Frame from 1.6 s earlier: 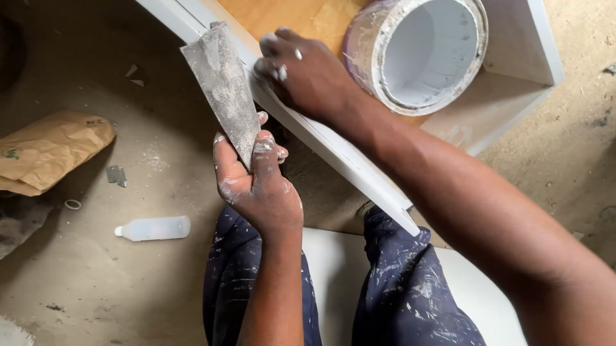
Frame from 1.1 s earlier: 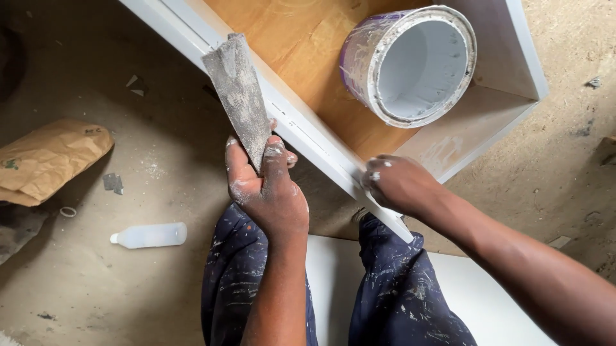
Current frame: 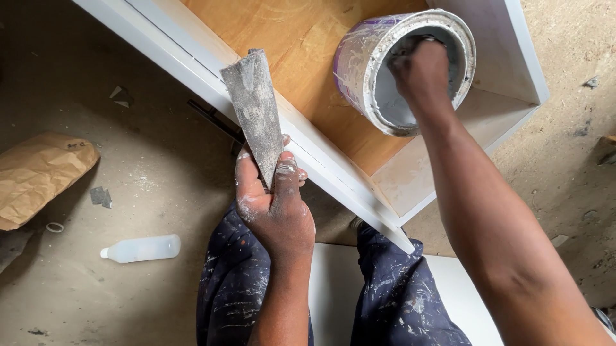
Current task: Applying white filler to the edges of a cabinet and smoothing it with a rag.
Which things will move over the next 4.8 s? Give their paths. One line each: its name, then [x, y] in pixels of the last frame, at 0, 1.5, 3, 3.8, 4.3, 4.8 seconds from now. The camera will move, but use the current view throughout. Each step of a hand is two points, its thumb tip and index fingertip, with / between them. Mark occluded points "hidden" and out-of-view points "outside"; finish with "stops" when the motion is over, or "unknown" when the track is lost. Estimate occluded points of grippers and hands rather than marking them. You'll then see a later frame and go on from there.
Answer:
folded gray sandpaper: [255, 111] [190, 115] [113, 97] [118, 78] [122, 97] [54, 56]
wadded white rag: [406, 48] [399, 117] [278, 121] [306, 141] [293, 135] outside
left hand: [284, 159]/[274, 140] [230, 164]/[228, 152] [170, 145]/[166, 134] [177, 130]/[178, 120] [183, 140]/[183, 131] [125, 115]/[127, 104]
right hand: [398, 64]/[414, 68] [400, 91]/[394, 103] [276, 127]/[288, 122] [298, 140]/[312, 143] [298, 141]/[301, 140] outside

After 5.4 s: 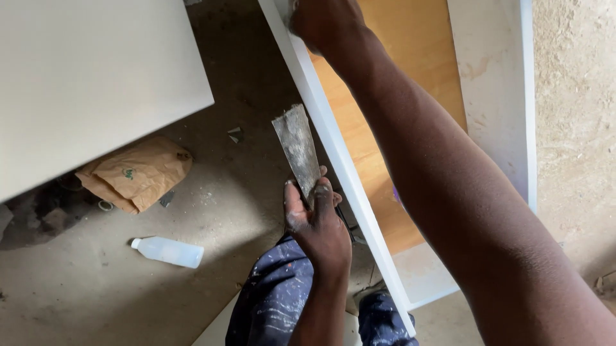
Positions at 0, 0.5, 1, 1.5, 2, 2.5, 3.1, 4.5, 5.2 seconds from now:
folded gray sandpaper: [297, 149] [335, 196] [356, 223] [269, 97] [280, 100] [475, 253] outside outside outside
wadded white rag: [293, 12] [378, 220] [414, 250] [321, 12] outside [498, 264] outside outside outside
left hand: [322, 184]/[321, 176] [355, 230]/[356, 237] [366, 270]/[341, 239] [286, 158]/[278, 159] [294, 164]/[294, 163] [461, 272]/[442, 294] outside outside outside
right hand: [303, 35]/[308, 34] [384, 226]/[384, 225] [417, 255]/[424, 250] [318, 7]/[323, 29] outside [494, 274]/[498, 277] outside outside outside

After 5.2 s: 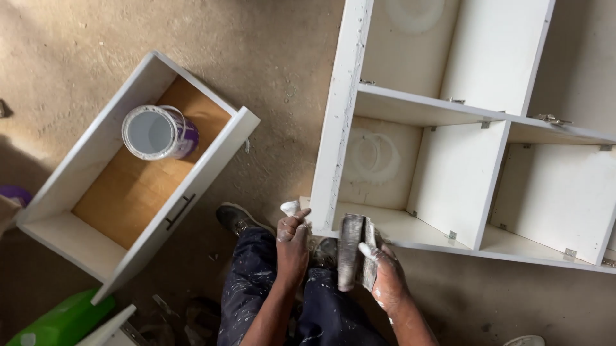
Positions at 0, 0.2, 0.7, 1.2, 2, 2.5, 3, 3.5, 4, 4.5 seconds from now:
folded gray sandpaper: [355, 251] [383, 260] [378, 264] [332, 269] [334, 267] [328, 241] [319, 233] [311, 236] [315, 270] [305, 241]
wadded white rag: [291, 209] [296, 217] [289, 227] [291, 239] [298, 252] [274, 243] [266, 252] [269, 249] [296, 249] [292, 191]
left hand: [303, 225]/[310, 212] [310, 229]/[313, 218] [305, 237]/[304, 234] [309, 252]/[306, 248] [311, 265]/[312, 260] [285, 253]/[287, 246] [278, 260]/[279, 253] [281, 254]/[283, 249] [307, 261]/[306, 265] [310, 202]/[302, 199]
right hand: [362, 245]/[353, 233] [391, 255]/[388, 253] [377, 258]/[380, 255] [332, 267]/[338, 267] [327, 270]/[328, 265] [336, 249]/[333, 246] [327, 240]/[323, 239] [313, 248]/[311, 242] [325, 257]/[325, 261] [328, 232]/[327, 234]

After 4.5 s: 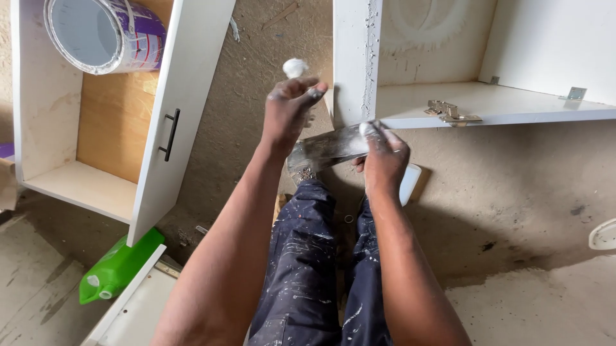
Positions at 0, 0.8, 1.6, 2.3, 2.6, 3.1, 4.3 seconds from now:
folded gray sandpaper: [332, 147] [316, 147] [310, 166] [287, 125] [352, 112] [411, 134] [369, 145]
wadded white rag: [295, 69] [299, 41] [285, 67] [315, 126] [315, 106] [404, 101] [293, 37]
left hand: [329, 81]/[317, 82] [345, 70]/[293, 71] [296, 88]/[302, 75] [320, 137]/[308, 141] [327, 117]/[313, 145] [430, 140]/[418, 120] [359, 152]/[355, 150]
right hand: [367, 125]/[365, 131] [340, 130]/[353, 129] [317, 157]/[326, 157] [332, 137]/[325, 143] [333, 113]/[336, 114] [401, 117]/[407, 96] [311, 49]/[300, 14]

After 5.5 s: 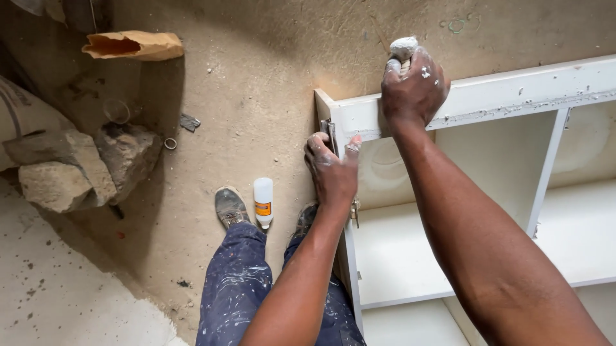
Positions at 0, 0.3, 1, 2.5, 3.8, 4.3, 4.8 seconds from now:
folded gray sandpaper: [328, 135] [329, 136] [330, 146] [328, 159] [336, 121] [340, 111] [340, 124]
left hand: [356, 139]/[328, 141] [331, 144]/[329, 147] [340, 148]/[327, 154] [330, 166]/[334, 171] [336, 131]/[336, 123] [340, 113]/[337, 114] [343, 131]/[342, 117]

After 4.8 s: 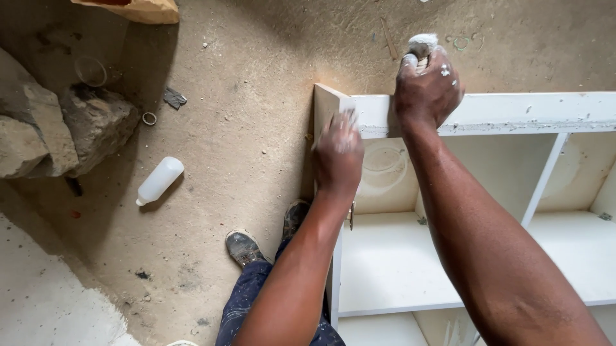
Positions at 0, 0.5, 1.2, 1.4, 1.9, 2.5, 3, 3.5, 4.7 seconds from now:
folded gray sandpaper: [347, 117] [346, 131] [348, 109] [346, 125] [328, 137] [329, 97] [325, 150] [325, 149] [352, 133]
left hand: [349, 125]/[350, 110] [345, 134]/[346, 128] [349, 114]/[347, 102] [344, 138]/[342, 126] [332, 138]/[327, 142] [356, 89]/[330, 89] [322, 140]/[326, 133] [339, 135]/[337, 129] [347, 111]/[348, 111]
right hand: [413, 61]/[415, 59] [413, 60]/[429, 52] [411, 62]/[419, 58] [413, 61]/[415, 55] [414, 59]/[417, 58] [412, 57]/[428, 55] [414, 56]/[422, 58] [413, 57]/[419, 56] [412, 58]/[416, 56]

